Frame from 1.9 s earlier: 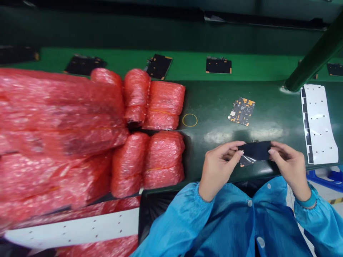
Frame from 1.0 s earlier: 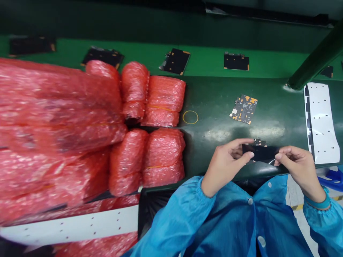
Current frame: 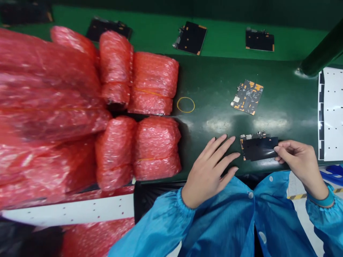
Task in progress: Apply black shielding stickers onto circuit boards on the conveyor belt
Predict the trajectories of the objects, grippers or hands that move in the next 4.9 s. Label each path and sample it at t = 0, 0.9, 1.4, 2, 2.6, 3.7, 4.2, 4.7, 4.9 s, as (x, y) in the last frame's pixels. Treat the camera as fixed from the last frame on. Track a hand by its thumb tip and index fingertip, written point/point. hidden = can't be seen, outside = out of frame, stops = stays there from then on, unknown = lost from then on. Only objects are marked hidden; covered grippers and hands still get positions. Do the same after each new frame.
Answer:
black shielding sticker: (261, 148) (260, 148) (261, 148) (261, 148) (259, 147) (256, 146) (251, 146) hidden hidden
dark circuit board: (257, 144) (257, 144) (257, 144) (257, 144) (257, 144) (257, 144) (253, 144) (259, 142) (192, 67)
left hand: (235, 166)/(239, 155) (235, 167)/(242, 157) (235, 167)/(242, 157) (236, 166)/(241, 157) (237, 170)/(244, 158) (237, 170)/(248, 157) (233, 168)/(246, 157) (249, 150)/(259, 125) (192, 83)/(185, 41)
right hand: (273, 147)/(275, 150) (270, 147)/(274, 149) (271, 147)/(274, 149) (271, 147)/(273, 149) (271, 147)/(273, 149) (293, 141)/(286, 145) (253, 167)/(251, 141) (282, 140)/(284, 120) (279, 141)/(277, 126)

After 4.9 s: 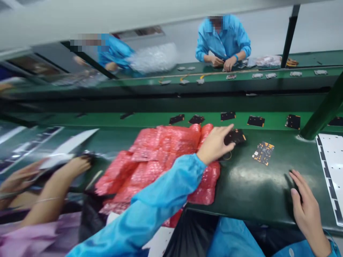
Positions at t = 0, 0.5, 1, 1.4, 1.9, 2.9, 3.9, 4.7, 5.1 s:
dark circuit board: (235, 136) (229, 115) (239, 115) (311, 111) stops
empty white backing sheet: (335, 171) (335, 171) (335, 171) outside outside outside stops
sheet of black stickers: (327, 175) (327, 175) (327, 175) (330, 171) (333, 177) (336, 180) (335, 176) outside outside
left hand: (233, 143)/(234, 125) (225, 120)/(226, 109) (230, 122)/(233, 113) (325, 176)/(331, 164) (328, 204)/(339, 186) (341, 215)/outside outside outside outside
right hand: (293, 190)/(289, 175) (287, 189)/(284, 177) (288, 187)/(282, 179) (336, 200)/(331, 185) outside outside outside outside outside

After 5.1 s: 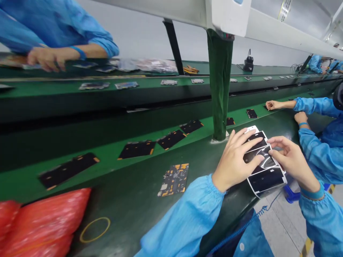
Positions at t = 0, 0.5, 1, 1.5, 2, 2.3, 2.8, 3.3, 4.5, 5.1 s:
dark circuit board with orange pads: (174, 180) (174, 180) (174, 180) (174, 180) (174, 180) (174, 180) (174, 180) (179, 182) (190, 228) (190, 228)
sheet of black stickers: (260, 161) (255, 168) (256, 170) (256, 170) (258, 171) (257, 170) (251, 165) stops
black shielding sticker: (259, 158) (246, 151) (245, 152) (244, 153) (246, 152) (246, 151) (238, 180) (214, 193) (195, 232) (192, 234)
left hand: (259, 156)/(261, 139) (247, 151)/(250, 141) (247, 148)/(251, 144) (248, 147)/(251, 145) (248, 163)/(247, 145) (248, 163)/(246, 144) (232, 176)/(236, 175) (190, 190)/(182, 174) outside outside
right hand: (266, 151)/(265, 143) (252, 145)/(248, 143) (252, 145)/(249, 145) (252, 146)/(249, 147) (253, 149)/(251, 153) (256, 162)/(252, 164) (251, 173)/(251, 172) (225, 188)/(227, 189) (213, 218)/(219, 220) (213, 221)/(217, 223)

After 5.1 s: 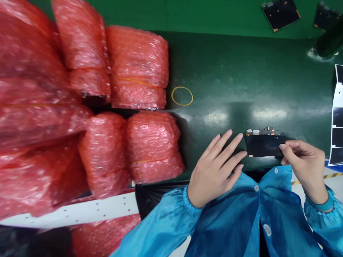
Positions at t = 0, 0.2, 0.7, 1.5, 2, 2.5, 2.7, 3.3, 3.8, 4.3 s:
dark circuit board with orange pads: (264, 139) (264, 139) (264, 139) (264, 139) (264, 139) (264, 139) (264, 139) (259, 140) (264, 142) (264, 32)
black shielding sticker: (266, 146) (266, 146) (266, 145) (265, 145) (265, 145) (264, 144) (263, 143) (258, 143) hidden hidden
left hand: (239, 162)/(245, 154) (240, 162)/(245, 155) (238, 162)/(246, 154) (238, 163)/(245, 154) (245, 170)/(257, 151) (245, 169)/(255, 150) (245, 168)/(255, 150) (246, 169)/(253, 152) (255, 157)/(268, 139) (275, 53)/(284, 15)
right hand: (279, 145)/(280, 148) (279, 145)/(280, 147) (278, 144)/(280, 147) (278, 144)/(278, 148) (278, 144)/(277, 148) (284, 147)/(276, 146) (290, 145)/(282, 146) (256, 164)/(260, 137) (284, 137)/(293, 114) (285, 129)/(284, 113)

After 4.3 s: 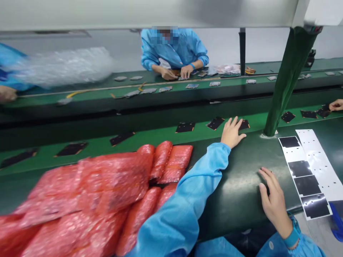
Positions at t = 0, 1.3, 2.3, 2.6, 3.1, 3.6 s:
dark circuit board with orange pads: (243, 125) (265, 121) (265, 121) (265, 121) hidden hidden
red bubble wrap bundle: (168, 193) (164, 223) (252, 153) (244, 156) (235, 161) (249, 158)
left hand: (246, 136)/(246, 122) (158, 230)/(162, 235) (215, 188)/(216, 194) (195, 170)/(197, 172) (223, 160)/(223, 147) (231, 170)/(229, 153)
right hand: (262, 184)/(259, 171) (167, 215)/(174, 204) (254, 147)/(253, 147) (251, 147)/(252, 144) (254, 143)/(250, 137) (268, 136)/(266, 137)

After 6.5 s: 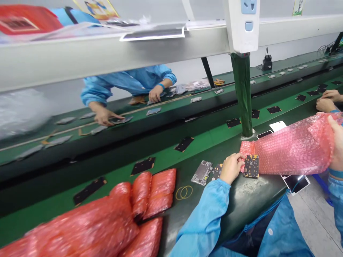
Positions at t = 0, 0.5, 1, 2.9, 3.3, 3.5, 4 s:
red bubble wrap bundle: (289, 150) (296, 151) (296, 145) hidden hidden hidden hidden
dark circuit board with orange pads: (251, 166) (247, 178) (247, 178) (247, 178) (247, 178) (248, 179) (248, 181)
circuit board with silver shield: hidden hidden (255, 154) (246, 155) (246, 155) (246, 155) (243, 145)
left hand: (241, 162)/(245, 159) (243, 154)/(243, 149) (243, 149)/(246, 145) unknown

